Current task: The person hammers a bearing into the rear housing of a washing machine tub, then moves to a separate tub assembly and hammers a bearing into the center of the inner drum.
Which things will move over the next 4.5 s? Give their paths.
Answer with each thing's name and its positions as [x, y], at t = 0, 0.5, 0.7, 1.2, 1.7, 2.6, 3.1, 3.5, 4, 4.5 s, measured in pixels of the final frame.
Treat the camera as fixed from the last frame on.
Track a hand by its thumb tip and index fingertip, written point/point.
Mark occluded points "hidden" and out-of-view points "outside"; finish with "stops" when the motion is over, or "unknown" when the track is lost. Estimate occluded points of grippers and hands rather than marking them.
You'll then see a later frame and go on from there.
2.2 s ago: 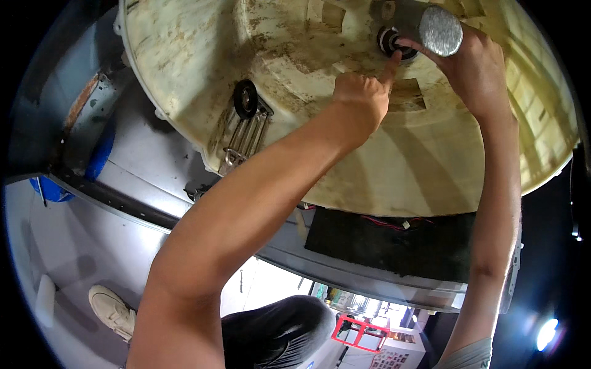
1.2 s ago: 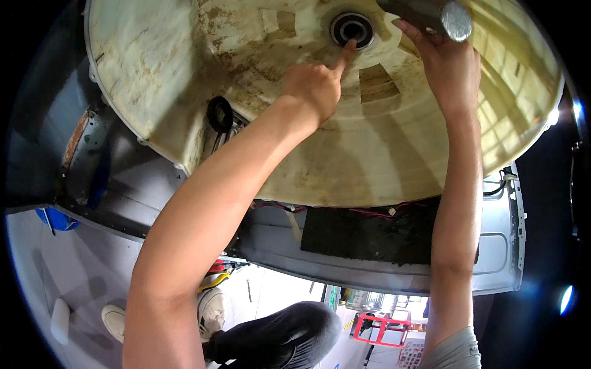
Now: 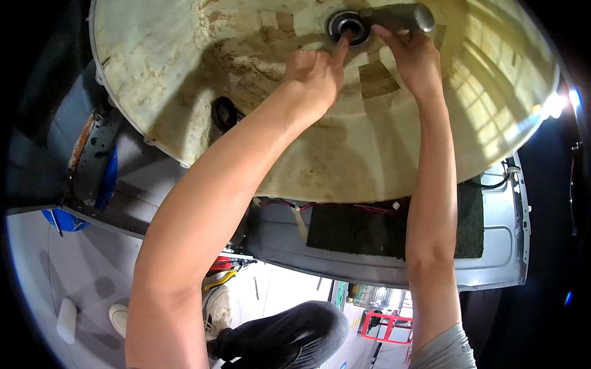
steel hammer with wooden handle: [399, 18] [403, 31] [420, 52] [406, 92] [378, 102] [343, 93] [325, 86] [296, 67] [314, 61] [322, 47]
left hand: [316, 77]/[345, 37] [304, 76]/[336, 31] [297, 79]/[330, 35] [291, 73]/[331, 35] [274, 55]/[328, 33] [274, 32]/[332, 22] [228, 35]/[251, 2] [225, 82]/[232, 59] [231, 140]/[233, 105] [234, 145]/[232, 105]
right hand: [377, 29]/[393, 40] [378, 42]/[392, 49] [394, 46]/[403, 56] [379, 77]/[392, 77] [353, 85]/[358, 87] [321, 84]/[333, 88] [317, 84]/[331, 82] [311, 79]/[320, 73] [327, 69]/[344, 65] [329, 61]/[346, 60]

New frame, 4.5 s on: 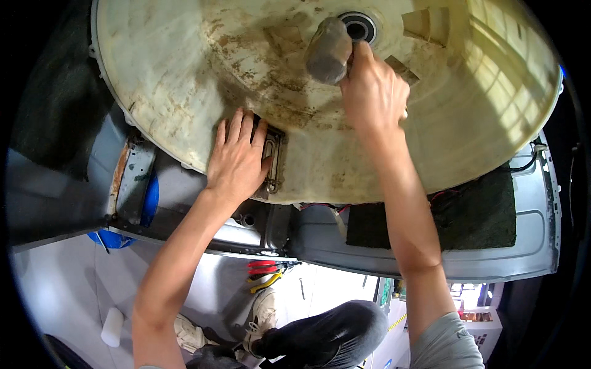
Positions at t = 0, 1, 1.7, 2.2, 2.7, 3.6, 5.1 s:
steel hammer with wooden handle: [331, 52] [375, 15] [417, 48] [407, 63] [382, 96] [404, 86] [354, 93]
left hand: [267, 155]/[258, 118] [267, 156]/[257, 116] [264, 159]/[259, 120] [263, 161]/[257, 119] [260, 142]/[250, 127] [346, 8]/outside outside
right hand: [341, 64]/[356, 60] [355, 30]/[375, 50] [386, 40]/[391, 54] [381, 53]/[384, 65] [369, 86]/[362, 86] [396, 70]/[392, 74] [341, 59]/[341, 65]

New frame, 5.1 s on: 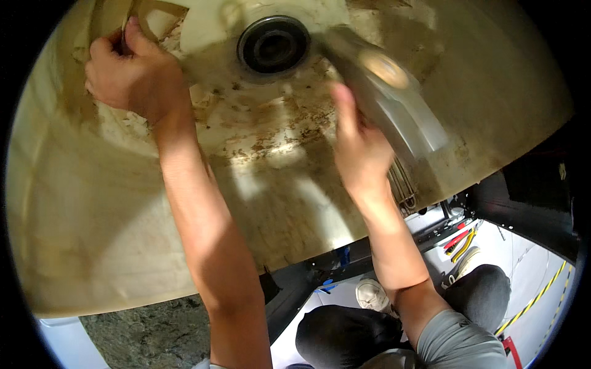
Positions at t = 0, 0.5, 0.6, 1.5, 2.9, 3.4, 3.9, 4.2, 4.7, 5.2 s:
steel hammer with wooden handle: [380, 90] [348, 79] [364, 99] [365, 145] [411, 98] [400, 72] [386, 50] [371, 45] [378, 73] [324, 129]
left hand: [138, 18]/[126, 35] [138, 12]/[122, 34] [137, 13]/[120, 36] [129, 23]/[114, 34] [132, 23]/[120, 38] [137, 21]/[127, 36] [132, 26]/[128, 39] [108, 32]/[110, 40] [136, 23]/[131, 37] [134, 20]/[128, 32]
right hand: [319, 88]/[331, 77] [315, 93]/[324, 88] [326, 104]/[331, 107] [297, 142]/[329, 122] [335, 103]/[352, 79] [323, 79]/[336, 54] [304, 67]/[317, 50] [310, 75]/[319, 43] [315, 93]/[312, 64] [314, 131]/[321, 117]

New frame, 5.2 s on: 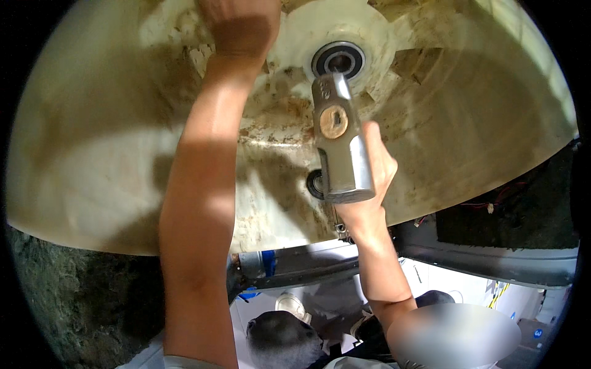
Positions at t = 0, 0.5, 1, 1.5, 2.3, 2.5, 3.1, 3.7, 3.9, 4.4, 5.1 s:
steel hammer with wooden handle: [340, 137] [319, 139] [309, 106] [339, 151] [351, 140] [361, 133] [373, 107] [396, 118] [373, 78] [360, 70] [363, 159]
right hand: [330, 135]/[344, 127] [330, 134]/[335, 133] [329, 122]/[332, 118] [319, 156]/[344, 149] [339, 141]/[350, 134] [343, 127]/[354, 117] [357, 114]/[369, 105] [369, 111]/[383, 105] [361, 98]/[372, 88] [361, 94]/[369, 81] [343, 168]/[352, 152]

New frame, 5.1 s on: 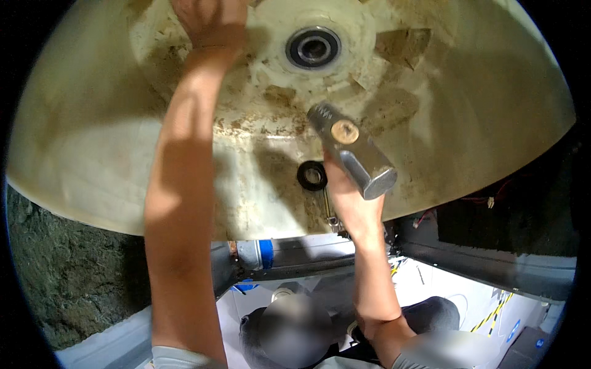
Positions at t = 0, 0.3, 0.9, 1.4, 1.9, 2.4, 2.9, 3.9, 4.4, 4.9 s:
steel hammer with wooden handle: [351, 148] [349, 187] [362, 169] [298, 110] [284, 117] [292, 132] [309, 143] [363, 93] [369, 94] [360, 117]
right hand: [330, 157]/[340, 141] [327, 200]/[333, 188] [342, 184]/[348, 170] [299, 133]/[322, 112] [287, 133]/[312, 123] [295, 139]/[316, 129] [315, 159]/[330, 150] [340, 116]/[355, 105] [342, 113]/[353, 93] [333, 127]/[345, 109]

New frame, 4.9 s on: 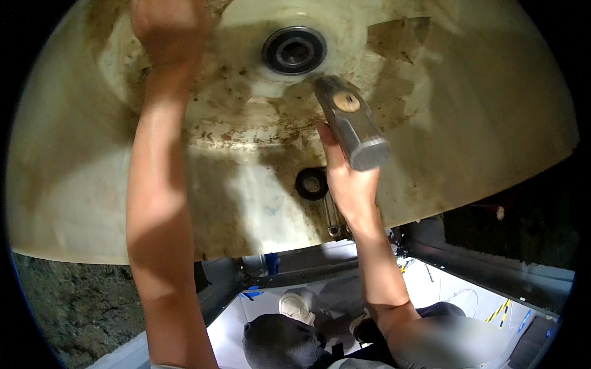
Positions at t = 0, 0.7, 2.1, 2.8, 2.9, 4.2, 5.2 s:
steel hammer with wooden handle: [351, 120] [367, 151] [326, 98] [289, 132] [292, 133] [291, 111] [347, 339]
right hand: [322, 134]/[334, 113] [334, 166]/[339, 156] [314, 123]/[326, 108] [306, 145]/[318, 132] [304, 146]/[316, 134] [309, 121]/[317, 110] [360, 345]/[374, 328]

